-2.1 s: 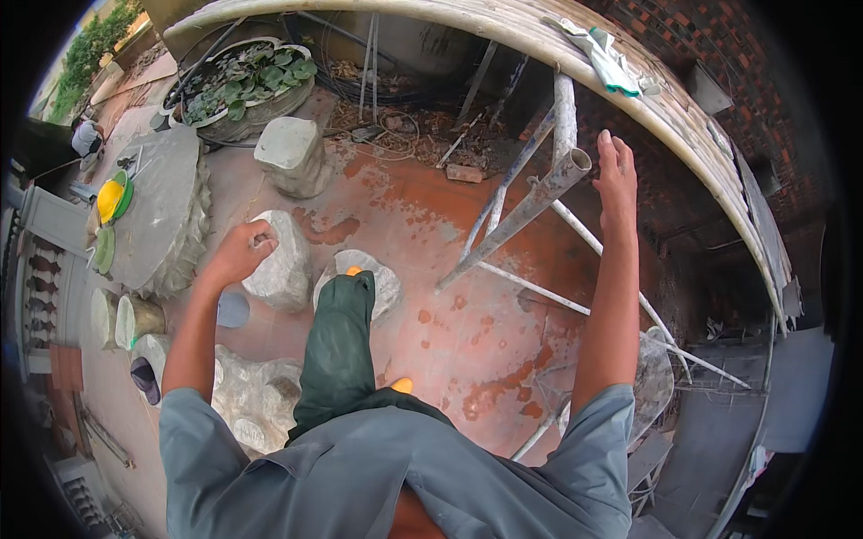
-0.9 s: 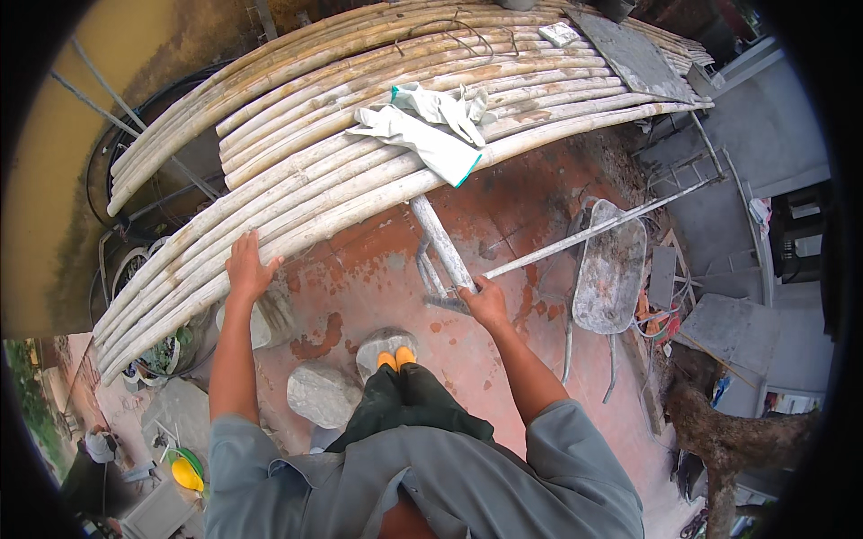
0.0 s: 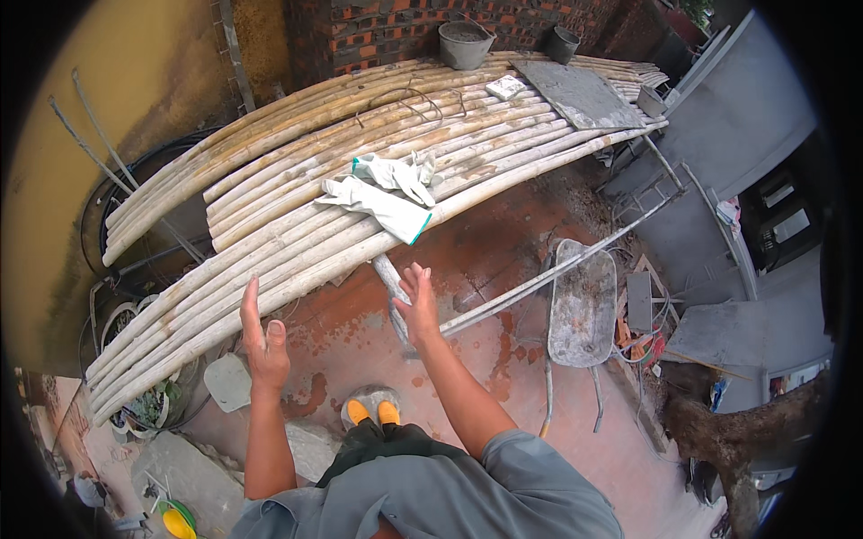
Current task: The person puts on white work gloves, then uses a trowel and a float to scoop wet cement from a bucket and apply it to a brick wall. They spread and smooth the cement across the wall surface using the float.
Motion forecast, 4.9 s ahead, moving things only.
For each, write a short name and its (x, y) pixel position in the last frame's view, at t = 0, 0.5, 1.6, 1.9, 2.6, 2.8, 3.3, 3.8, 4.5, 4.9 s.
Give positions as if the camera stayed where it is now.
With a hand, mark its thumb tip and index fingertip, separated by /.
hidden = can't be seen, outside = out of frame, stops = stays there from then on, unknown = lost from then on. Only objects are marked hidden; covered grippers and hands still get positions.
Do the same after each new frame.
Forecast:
white work glove with green cuff: (384, 209) (384, 209) (334, 304) (347, 313) (369, 293) (384, 302) (396, 320) (399, 348) (433, 267) (429, 283)
left hand: (280, 325)/(260, 286) (270, 357)/(272, 355) (336, 322)/(340, 315) (351, 327)/(359, 329) (345, 294)/(334, 304) (351, 293)/(344, 292) (366, 300)/(363, 316) (398, 325)/(383, 337) (445, 367)/(425, 346) (430, 347)/(417, 335)
right hand: (427, 271)/(413, 265) (392, 264)/(393, 271) (369, 355)/(378, 345) (369, 343)/(373, 346) (357, 271)/(369, 289) (369, 273)/(384, 290) (398, 318)/(414, 326) (404, 335)/(404, 338) (451, 304)/(438, 293) (435, 308)/(424, 297)

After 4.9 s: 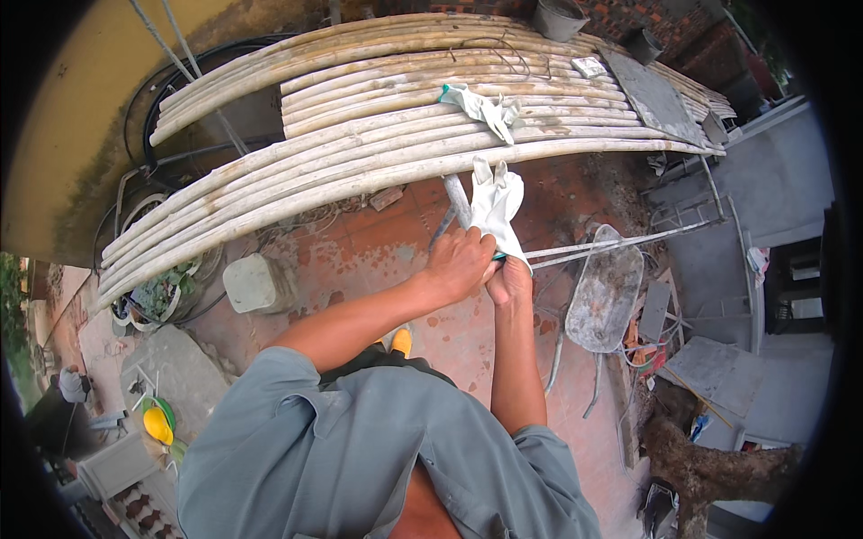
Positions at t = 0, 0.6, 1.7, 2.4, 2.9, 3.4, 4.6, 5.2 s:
white work glove with green cuff: (495, 210) (516, 216) (546, 203) (562, 214) (570, 202) (569, 195) (585, 179) (578, 208)
left hand: (489, 264)/(481, 250) (508, 293)/(500, 288) (534, 256)/(524, 241) (530, 292)/(527, 267) (524, 285)/(517, 274) (532, 276)/(525, 267) (561, 256)/(554, 231) (568, 263)/(542, 260)
right hand: (502, 230)/(491, 219) (534, 221)/(526, 208) (548, 198)/(537, 190) (579, 211)/(567, 201) (580, 192)/(568, 184) (595, 122)/(577, 107) (573, 124)/(614, 116) (571, 143)/(612, 135)

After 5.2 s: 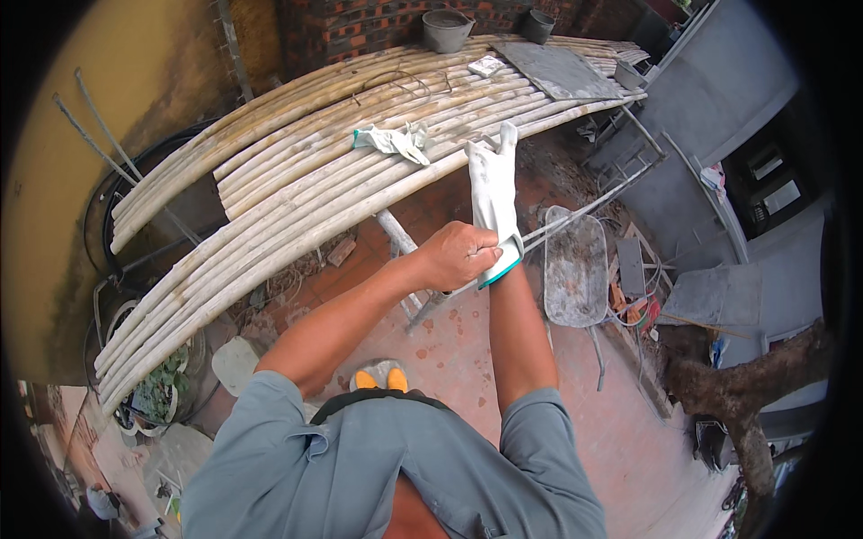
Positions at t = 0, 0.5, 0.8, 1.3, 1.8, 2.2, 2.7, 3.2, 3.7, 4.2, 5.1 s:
white work glove with green cuff: (494, 199) (528, 195) (530, 205) (516, 217) (502, 235) (513, 259) (552, 393) (488, 446) (476, 427) (486, 421) (526, 440)
white work glove with green cuff: (394, 141) (394, 141) (394, 141) (394, 141) (394, 141) (394, 141) (394, 141) (379, 137) (361, 144) (414, 214) (533, 359)
left hand: (495, 251)/(471, 258) (518, 286)/(496, 286) (489, 236)/(466, 244) (488, 260)/(466, 278) (500, 279)/(477, 280) (497, 296)/(476, 297) (387, 180)/(383, 163) (356, 144)/(368, 127) (346, 144)/(347, 139) (407, 193)/(419, 190) (502, 340)/(518, 331)
right hand: (473, 144)/(509, 121) (561, 135)/(555, 118) (572, 144)/(553, 117) (552, 160)/(547, 137) (494, 171)/(507, 161) (517, 193)/(513, 189) (547, 335)/(534, 343) (486, 396)/(477, 401) (473, 380)/(468, 383) (496, 369)/(477, 362) (545, 371)/(540, 363)

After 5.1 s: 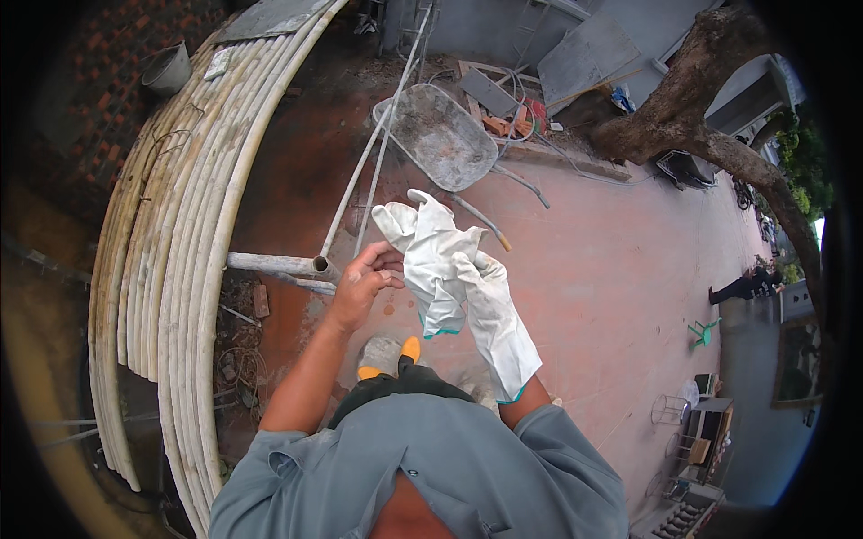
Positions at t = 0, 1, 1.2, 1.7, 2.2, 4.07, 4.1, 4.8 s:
white work glove with green cuff: (499, 327) (479, 318) (475, 316) (452, 330) (438, 336) (427, 317) (427, 315) (455, 294)
white work glove with green cuff: (431, 259) (394, 253) (393, 258) (391, 290) (369, 289) (340, 250) (341, 247) (399, 233)
left hand: (389, 269)/(401, 245) (385, 262)/(385, 253) (392, 272)/(393, 272) (387, 296)/(387, 297) (384, 304)/(383, 298) (349, 261)/(351, 241) (347, 256)/(349, 236) (414, 218)/(417, 189)
right hand: (455, 257)/(445, 254) (429, 260)/(419, 255) (425, 258)/(417, 265) (396, 293)/(401, 299) (371, 313)/(386, 316) (365, 328)/(368, 321) (363, 323)/(367, 317) (386, 302)/(393, 303)

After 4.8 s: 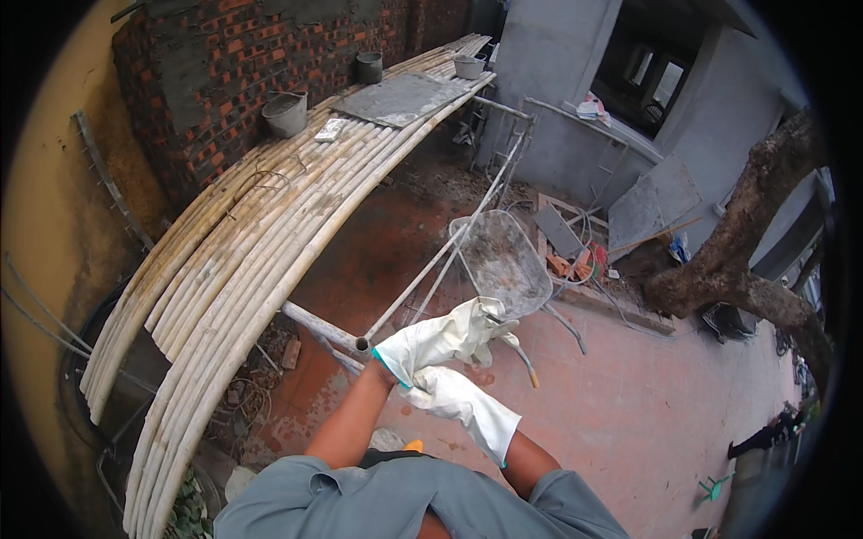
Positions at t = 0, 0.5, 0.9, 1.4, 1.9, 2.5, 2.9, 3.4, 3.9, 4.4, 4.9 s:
white work glove with green cuff: (467, 406) (492, 387) (499, 375) (487, 363) (478, 362) (466, 365) (476, 364) (460, 356) (455, 355) (491, 336) (486, 355)
white work glove with green cuff: (434, 340) (413, 319) (428, 329) (415, 299) (417, 282) (409, 271) (399, 273) (393, 261) (386, 239) (412, 274) (425, 306)
left hand: (452, 333)/(462, 310) (441, 305)/(444, 291) (460, 299)/(455, 286) (440, 275)/(436, 256) (442, 249)/(449, 236) (426, 209)/(454, 192) (397, 221)/(421, 199) (410, 240)/(397, 220) (401, 222)/(391, 199) (446, 243)/(458, 208) (455, 295)/(457, 273)
right hand: (406, 393)/(412, 396) (421, 360)/(452, 352) (440, 365)/(448, 360) (416, 346)/(433, 352) (407, 333)/(430, 345) (403, 329)/(416, 329) (410, 337)/(425, 347) (397, 327)/(412, 335) (389, 316)/(405, 325) (481, 239)/(472, 226) (489, 273)/(470, 260)

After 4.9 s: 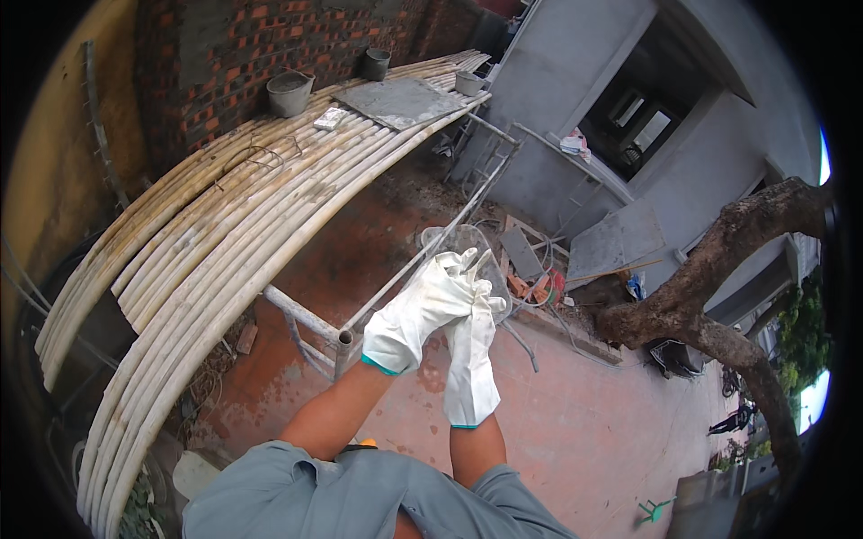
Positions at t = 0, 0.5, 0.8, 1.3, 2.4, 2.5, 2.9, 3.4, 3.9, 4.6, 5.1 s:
white work glove with green cuff: (472, 358) (473, 351) (470, 358) (473, 351) (455, 340) (455, 341) (459, 345) (464, 329) (473, 317) (465, 321) (449, 311)
white work glove with green cuff: (421, 307) (421, 303) (405, 267) (399, 268) (383, 262) (381, 251) (384, 212) (393, 179) (405, 173) (392, 183) (360, 160)
left hand: (454, 300)/(455, 280) (445, 289)/(448, 275) (424, 226)/(431, 218) (422, 209)/(424, 200) (417, 217)/(423, 206) (426, 211)/(424, 196) (419, 159)/(429, 144) (408, 107)/(420, 85) (459, 112)/(465, 93) (435, 114)/(436, 92) (389, 83)/(402, 59)
right hand: (484, 284)/(466, 270) (482, 273)/(456, 263) (453, 285)/(441, 290) (408, 318)/(419, 316) (383, 305)/(394, 313) (384, 309)/(393, 314) (381, 302)/(393, 311) (382, 274)/(395, 292) (395, 264)/(413, 275) (392, 273)/(414, 290) (365, 259)/(384, 278)

